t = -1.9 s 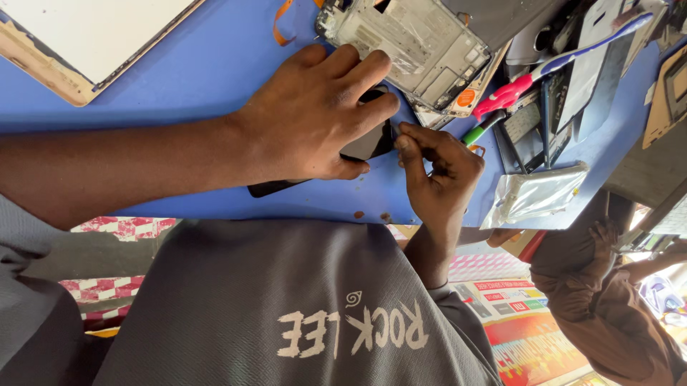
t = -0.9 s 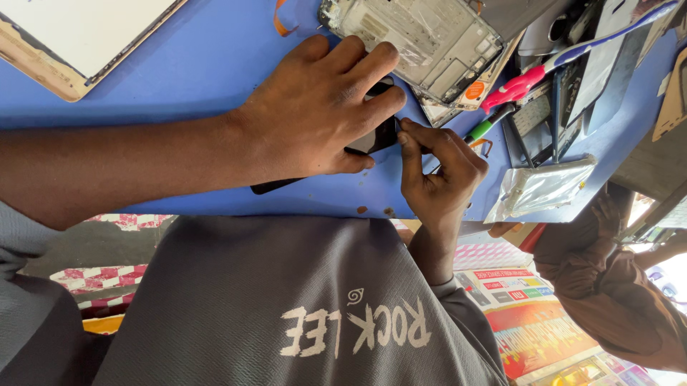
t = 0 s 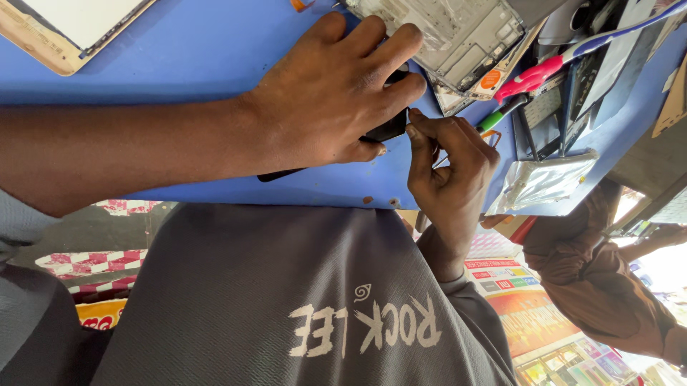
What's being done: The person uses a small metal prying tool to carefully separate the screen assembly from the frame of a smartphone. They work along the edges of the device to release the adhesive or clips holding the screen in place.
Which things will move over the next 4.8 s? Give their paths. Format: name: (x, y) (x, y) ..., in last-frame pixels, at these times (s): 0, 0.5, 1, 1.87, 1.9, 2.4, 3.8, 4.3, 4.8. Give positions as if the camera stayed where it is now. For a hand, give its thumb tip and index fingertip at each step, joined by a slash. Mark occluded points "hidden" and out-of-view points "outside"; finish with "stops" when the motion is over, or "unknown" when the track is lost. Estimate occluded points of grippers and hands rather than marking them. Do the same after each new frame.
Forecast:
black smartphone: (326, 127) (328, 122) (330, 118) (336, 111) (336, 112) (335, 108) (333, 104) (341, 95) (341, 98)
left hand: (371, 150)/(395, 86) (377, 136)/(398, 76) (373, 140)/(403, 65) (367, 158)/(413, 69) (367, 157)/(411, 69) (367, 152)/(410, 63) (363, 153)/(403, 56) (369, 149)/(440, 32) (370, 149)/(436, 30)
right hand: (414, 125)/(416, 120) (414, 126)/(413, 118) (422, 121)/(427, 111) (414, 115)/(423, 106) (412, 116)/(421, 107) (415, 111)/(420, 101) (409, 91)/(413, 95) (410, 83)/(416, 81) (425, 85)/(427, 68)

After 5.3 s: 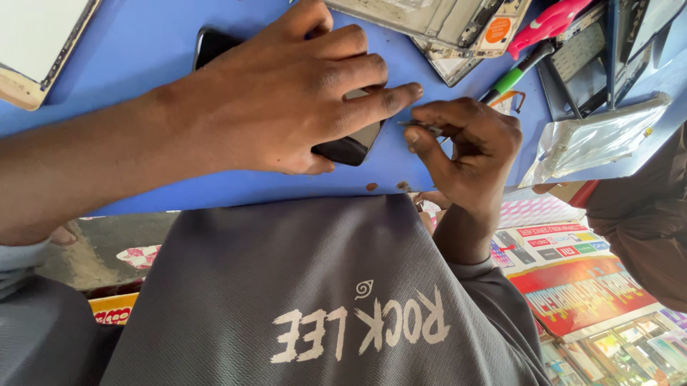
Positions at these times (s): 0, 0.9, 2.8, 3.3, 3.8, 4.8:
black smartphone: (290, 96) (303, 70) (336, 55) (325, 69) (347, 74) (356, 81)
small metal prying blade: (412, 123) (394, 151) hidden hidden hidden hidden
gray metal phone chassis: (413, 13) (413, 13) (413, 13) outside outside (482, 52)
left hand: (322, 168)/(406, 90) (325, 148)/(414, 129) unknown
right hand: (410, 128)/(423, 113) (390, 149)/(402, 140) (345, 107)/(344, 79) (330, 153)/(329, 121) (346, 155)/(341, 130) (392, 132)/(386, 125)

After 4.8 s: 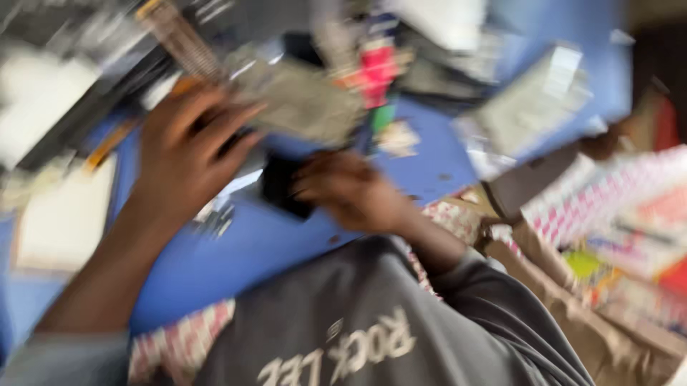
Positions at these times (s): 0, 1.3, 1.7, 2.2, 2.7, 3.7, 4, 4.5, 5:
black smartphone: (268, 175) (276, 174) (282, 172) (289, 170) (299, 168) (307, 166) (310, 162) (306, 162) (287, 175)
small metal prying blade: hidden (324, 201) (330, 198) (330, 196) (335, 198) (361, 193) (373, 185) hidden hidden
left hand: (252, 140)/(248, 113) (299, 227)/(301, 157) (309, 220)/(309, 151) (318, 216)/(317, 150) (326, 211)/(322, 148) (332, 211)/(324, 153) (334, 207)/(324, 150) (331, 205)/(323, 141) (310, 218)/(308, 149)
right hand: (322, 193)/(306, 192) (331, 198)/(326, 195) (334, 194)/(331, 192) (336, 191)/(331, 190) (344, 195)/(335, 194) (352, 193)/(336, 184) (358, 180)/(343, 174) (362, 155)/(351, 150) (362, 175)/(367, 169)

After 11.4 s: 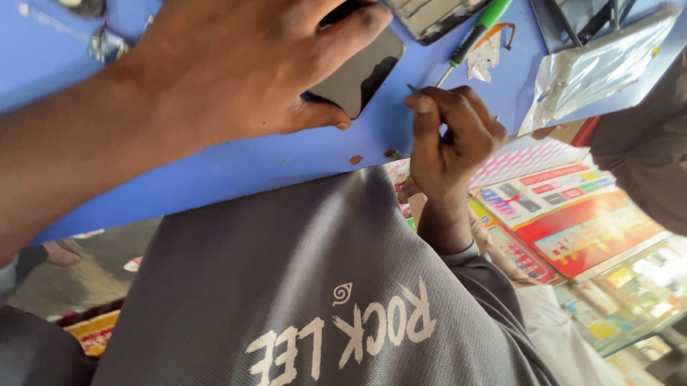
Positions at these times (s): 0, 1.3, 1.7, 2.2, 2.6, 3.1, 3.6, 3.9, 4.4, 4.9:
black smartphone: (317, 45) (287, 39) (287, 27) (293, 21) (295, 29) (295, 30) (296, 22) (296, 24) (296, 16) (298, 14)
small metal prying blade: (416, 93) (407, 65) (411, 47) (416, 37) (411, 52) (408, 54) (411, 68) (419, 77) (411, 59) (412, 55)
left hand: (338, 131)/(367, 9) (348, 128)/(366, 26) (348, 119)/(365, 10) (346, 109)/(372, 2) (352, 103)/(368, 2) (354, 99)/outside (364, 102)/outside (357, 105)/outside (357, 101)/outside (355, 100)/outside
right hand: (426, 93)/(421, 94) (416, 61)/(414, 74) (427, 51)/(433, 72) (438, 47)/(443, 59) (428, 59)/(430, 71) (427, 60)/(416, 70) (420, 64)/(405, 73) (433, 75)/(432, 66) (426, 63)/(422, 54) (423, 57)/(420, 56)

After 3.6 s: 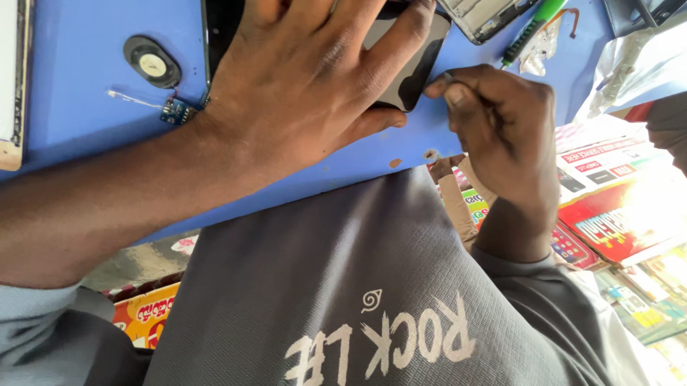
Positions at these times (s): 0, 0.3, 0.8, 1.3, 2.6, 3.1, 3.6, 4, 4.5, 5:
small metal prying blade: (441, 79) (450, 89) (441, 68) (443, 65) (443, 59) (441, 61) (436, 69) (432, 73) (429, 73) (425, 77)
left hand: (392, 118)/(402, 11) (386, 122)/(402, 11) (385, 117)/(407, 4) (384, 115)/(405, 5) (381, 112)/outside (382, 114)/(404, 2) (384, 114)/(401, 1) (389, 113)/(406, 1) (389, 112)/outside (384, 112)/(406, 7)
right hand: (451, 77)/(435, 84) (464, 87)/(463, 78) (457, 72)/(453, 63) (455, 67)/(452, 65) (456, 66)/(452, 61) (456, 63)/(449, 59) (440, 69)/(439, 64) (437, 78)/(437, 74) (434, 82)/(431, 81) (430, 84)/(429, 91)

